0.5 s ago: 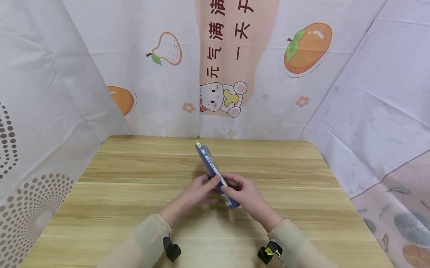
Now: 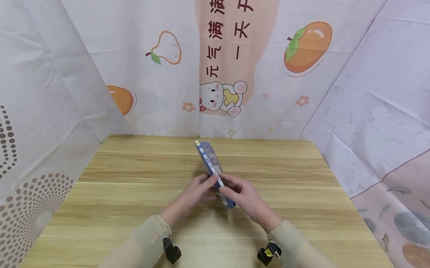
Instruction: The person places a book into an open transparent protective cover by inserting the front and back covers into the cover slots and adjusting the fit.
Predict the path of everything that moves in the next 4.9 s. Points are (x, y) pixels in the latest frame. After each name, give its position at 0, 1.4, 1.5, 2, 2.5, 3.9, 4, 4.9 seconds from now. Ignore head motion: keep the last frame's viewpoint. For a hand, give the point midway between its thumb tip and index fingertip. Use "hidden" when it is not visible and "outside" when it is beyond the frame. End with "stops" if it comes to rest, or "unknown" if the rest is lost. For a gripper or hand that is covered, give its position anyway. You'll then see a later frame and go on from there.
blue paperback book: (215, 174) (218, 178) (218, 178) (217, 178) (218, 181) (215, 192) stops
left hand: (221, 176) (214, 183) (213, 183) (214, 181) (213, 178) (204, 188) (204, 187) (210, 210)
right hand: (223, 182) (234, 177) (237, 175) (233, 183) (235, 185) (234, 188) (234, 187) (233, 200)

